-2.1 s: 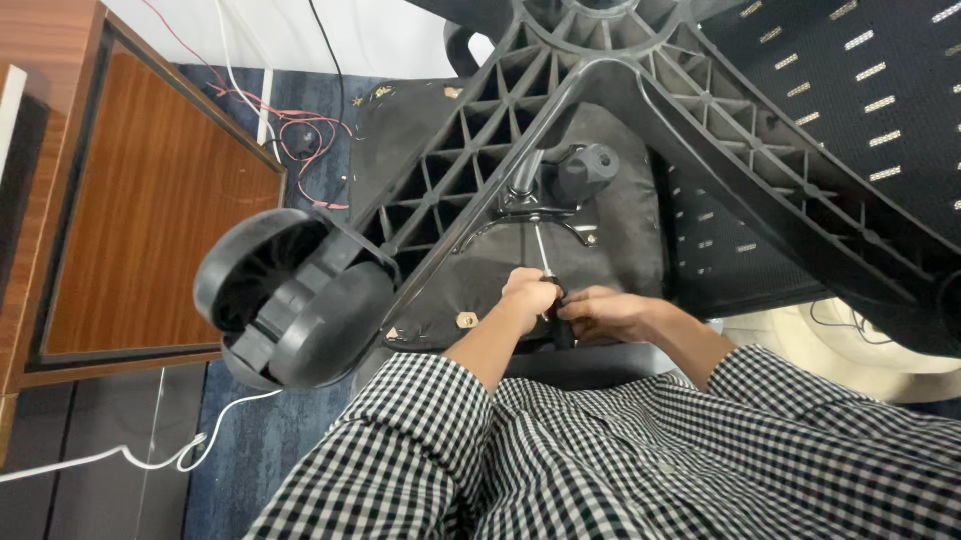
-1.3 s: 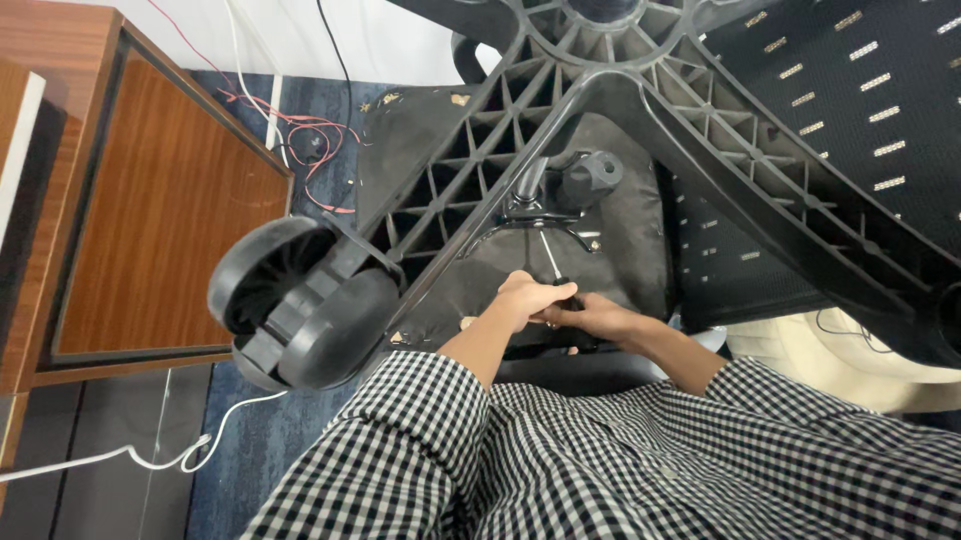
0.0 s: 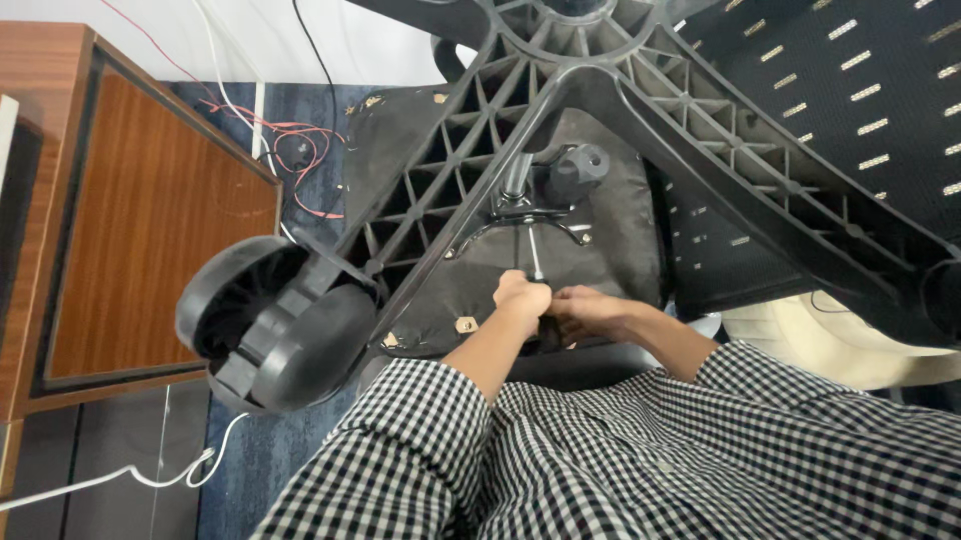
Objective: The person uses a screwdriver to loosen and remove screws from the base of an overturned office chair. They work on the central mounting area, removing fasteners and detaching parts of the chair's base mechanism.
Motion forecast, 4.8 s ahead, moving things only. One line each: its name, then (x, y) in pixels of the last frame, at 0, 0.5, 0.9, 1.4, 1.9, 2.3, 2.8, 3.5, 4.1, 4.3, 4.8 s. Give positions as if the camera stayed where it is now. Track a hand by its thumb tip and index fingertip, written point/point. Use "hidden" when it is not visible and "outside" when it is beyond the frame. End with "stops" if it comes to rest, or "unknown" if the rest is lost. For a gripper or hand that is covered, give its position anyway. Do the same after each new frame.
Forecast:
left hand: (540, 290)/(528, 280) (542, 290)/(535, 282) (558, 281)/(556, 277) (556, 289)/(543, 282) (553, 288)/(553, 289) (547, 286)/(541, 281) (555, 291)/(529, 289) (542, 288)/(537, 291) (554, 289)/(538, 292) (545, 297)/(538, 298) (557, 291)/(534, 294)

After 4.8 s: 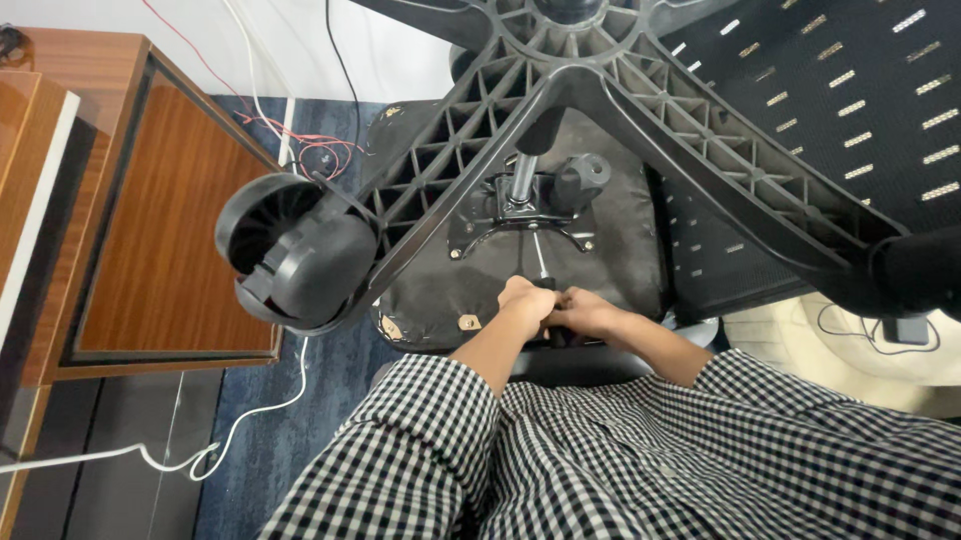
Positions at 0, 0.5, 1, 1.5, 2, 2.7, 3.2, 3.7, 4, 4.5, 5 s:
black-handled screwdriver: (547, 285) (541, 284) (553, 287) (540, 277) (539, 278) (545, 249) (553, 269) (516, 290) (512, 293) (505, 288) (496, 287)
black office chair: (520, 206) (520, 206) (520, 206) (520, 206) (520, 206) (520, 206) (520, 206) (522, 210) (532, 206) (499, 228) (487, 237)
left hand: (562, 296)/(540, 299) (547, 296)/(535, 297) (551, 292)/(561, 309) (539, 292)/(546, 287) (537, 293)/(543, 286) (547, 286)/(554, 281) (515, 376)/(523, 348) (518, 371)/(533, 340) (548, 378)/(559, 345) (407, 255)/(460, 260) (557, 305)/(569, 304)
right hand: (542, 322)/(545, 318) (537, 305)/(546, 306) (556, 286)/(556, 312) (542, 278)/(539, 305) (541, 278)/(535, 303) (555, 270)/(568, 252) (571, 285)/(571, 273) (536, 302)/(532, 295) (530, 302)/(527, 290) (529, 303)/(531, 293) (543, 312)/(543, 296)

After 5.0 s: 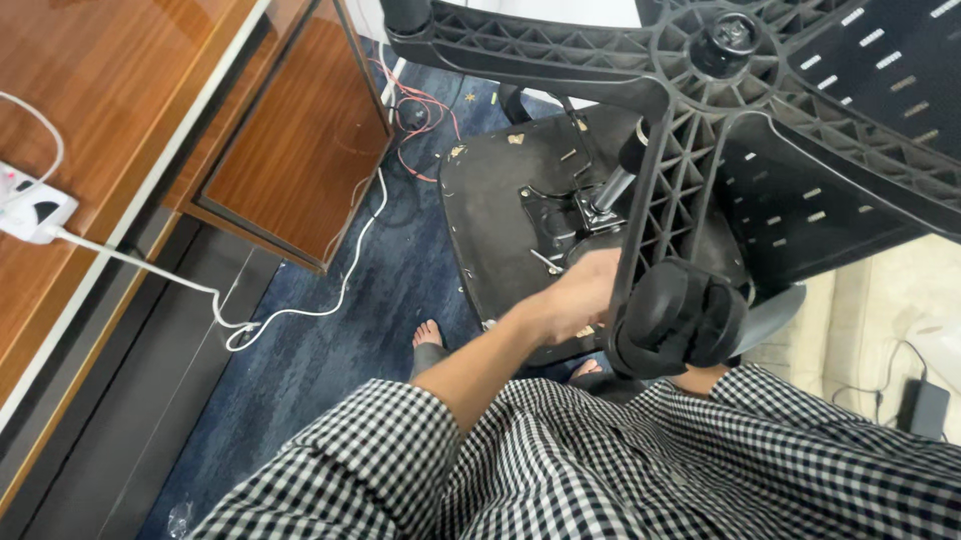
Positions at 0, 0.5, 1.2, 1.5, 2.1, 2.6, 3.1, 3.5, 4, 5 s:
black-handled screwdriver: (560, 270) (578, 280) (584, 304) (586, 305) (643, 294) (638, 300) (625, 301) (616, 288) stops
black office chair: (599, 208) (610, 198) (612, 201) (609, 201) (612, 211) (646, 231) (643, 214) stops
left hand: (644, 284)/(653, 287) (543, 308)/(538, 302) (521, 319)/(514, 314) (523, 319)/(516, 319) (540, 313)/(536, 313) (587, 302)/(588, 300) (612, 327)/(604, 309) (609, 322)/(595, 323) (618, 309)/(615, 320) (610, 318)/(600, 334)
right hand: (598, 304)/(600, 291) (599, 301)/(597, 281) (602, 323)/(601, 311) (608, 323)/(610, 314) (659, 320)/(661, 310) (637, 321)/(632, 332) (619, 313)/(615, 313) (621, 292)/(607, 296) (622, 287)/(604, 298) (611, 291)/(603, 298)

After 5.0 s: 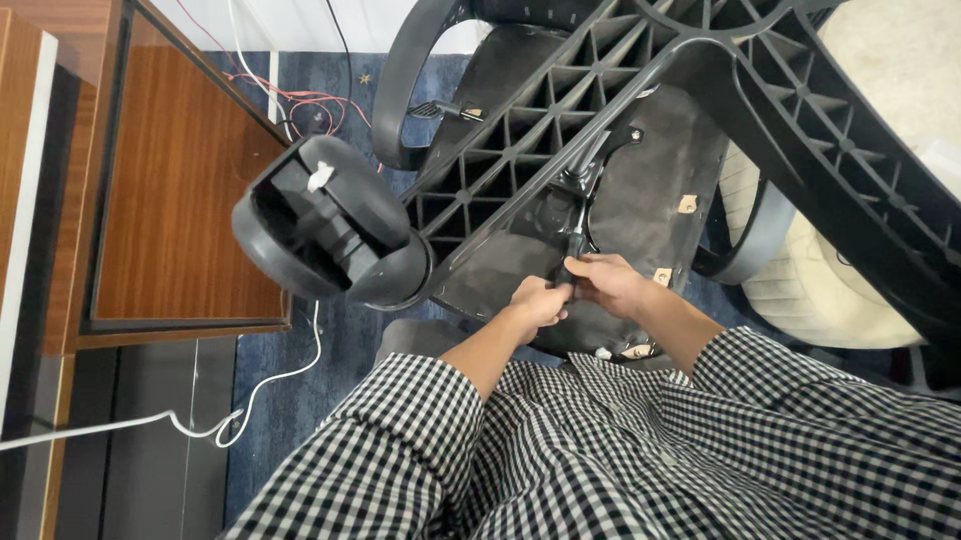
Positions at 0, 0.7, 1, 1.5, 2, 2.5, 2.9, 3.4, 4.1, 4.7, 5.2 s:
black-handled screwdriver: (571, 255) (576, 236) (578, 237) (576, 240) (573, 238) (575, 240) (575, 239) (571, 243) (563, 237) (559, 259) (570, 256)
left hand: (572, 288)/(568, 305) (587, 261)/(571, 273) (588, 271)/(561, 267) (585, 262)/(555, 265) (579, 261)/(562, 266) (574, 256)/(581, 274) (576, 266)/(575, 277) (581, 269)/(560, 272) (576, 267)/(556, 280) (575, 291)/(556, 293) (572, 272)/(569, 296)
right hand: (566, 258)/(561, 265) (572, 235)/(571, 245) (573, 237)/(567, 246) (572, 242)/(581, 246) (571, 231)/(566, 245) (580, 231)/(567, 247) (572, 238)/(570, 248) (563, 238)/(557, 252) (562, 232)/(564, 240) (560, 248)/(562, 256) (568, 240)/(563, 253)

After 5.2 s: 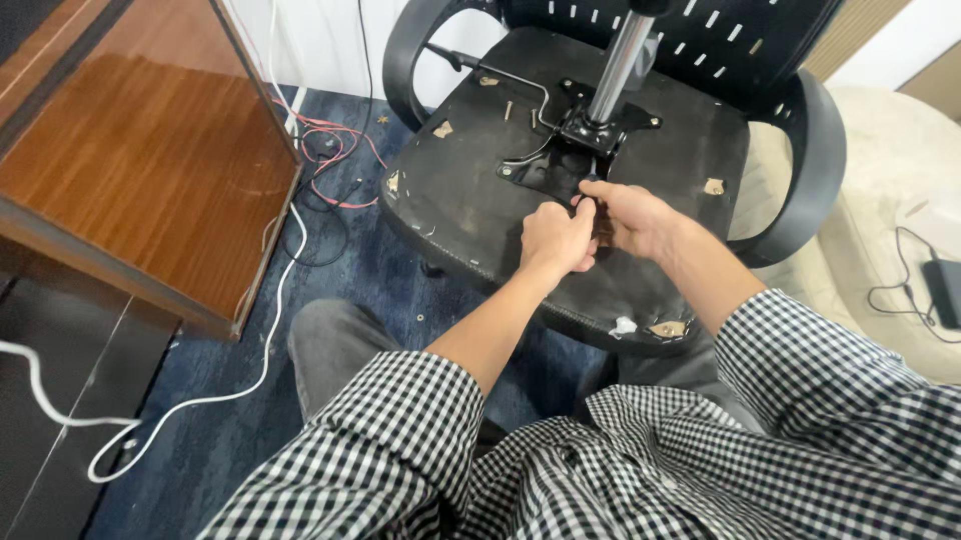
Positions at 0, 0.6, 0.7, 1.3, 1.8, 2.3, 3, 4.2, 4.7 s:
left hand: (593, 196)/(587, 237) (596, 197)/(578, 225) (572, 184)/(573, 222) (587, 187)/(586, 236) (610, 200)/(605, 242) (597, 194)/(603, 230) (607, 204)/(605, 228) (608, 196)/(611, 227) (606, 194)/(612, 224)
right hand: (585, 183)/(578, 201) (587, 179)/(587, 198) (584, 183)/(583, 203) (584, 176)/(588, 198) (589, 178)/(596, 199) (595, 185)/(599, 197) (586, 176)/(597, 200) (595, 168)/(603, 200) (595, 168)/(596, 196)

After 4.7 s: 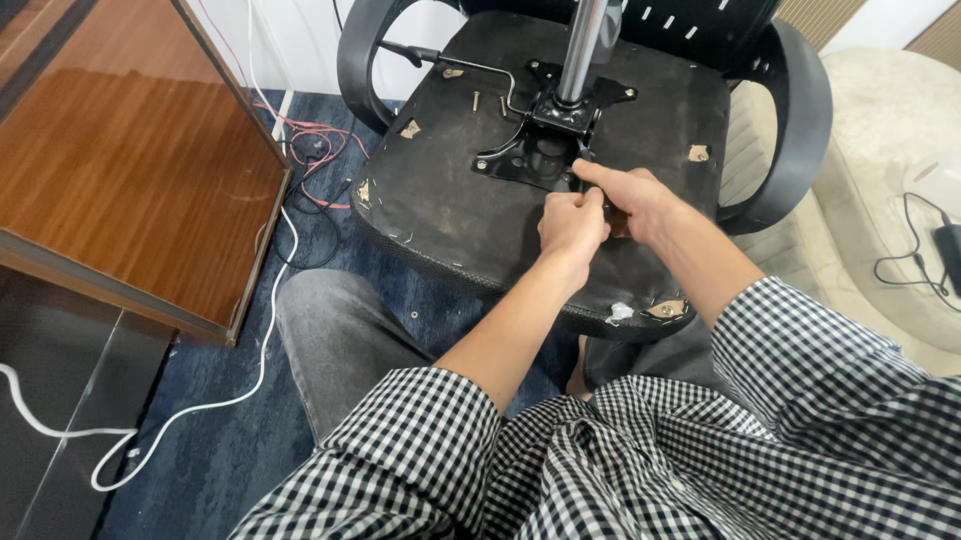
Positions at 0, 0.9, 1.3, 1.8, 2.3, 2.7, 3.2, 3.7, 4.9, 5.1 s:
black-handled screwdriver: (581, 177) (588, 180) (586, 181) (585, 182) (582, 179) (574, 185) (536, 178) (523, 181) (523, 179) (524, 170)
left hand: (596, 189)/(604, 219) (577, 189)/(602, 205) (578, 186)/(591, 199) (597, 198)/(598, 224) (596, 187)/(602, 219) (572, 187)/(570, 198) (538, 207)/(524, 198) (532, 188)/(540, 224) (505, 174)/(524, 214) (523, 181)/(524, 204)
right hand: (583, 163)/(586, 192) (591, 159)/(595, 189) (592, 161)/(590, 189) (586, 174)/(592, 197) (576, 168)/(587, 195) (561, 173)/(571, 205) (530, 184)/(530, 204) (521, 159)/(526, 183) (521, 154)/(518, 172) (526, 152)/(522, 173)

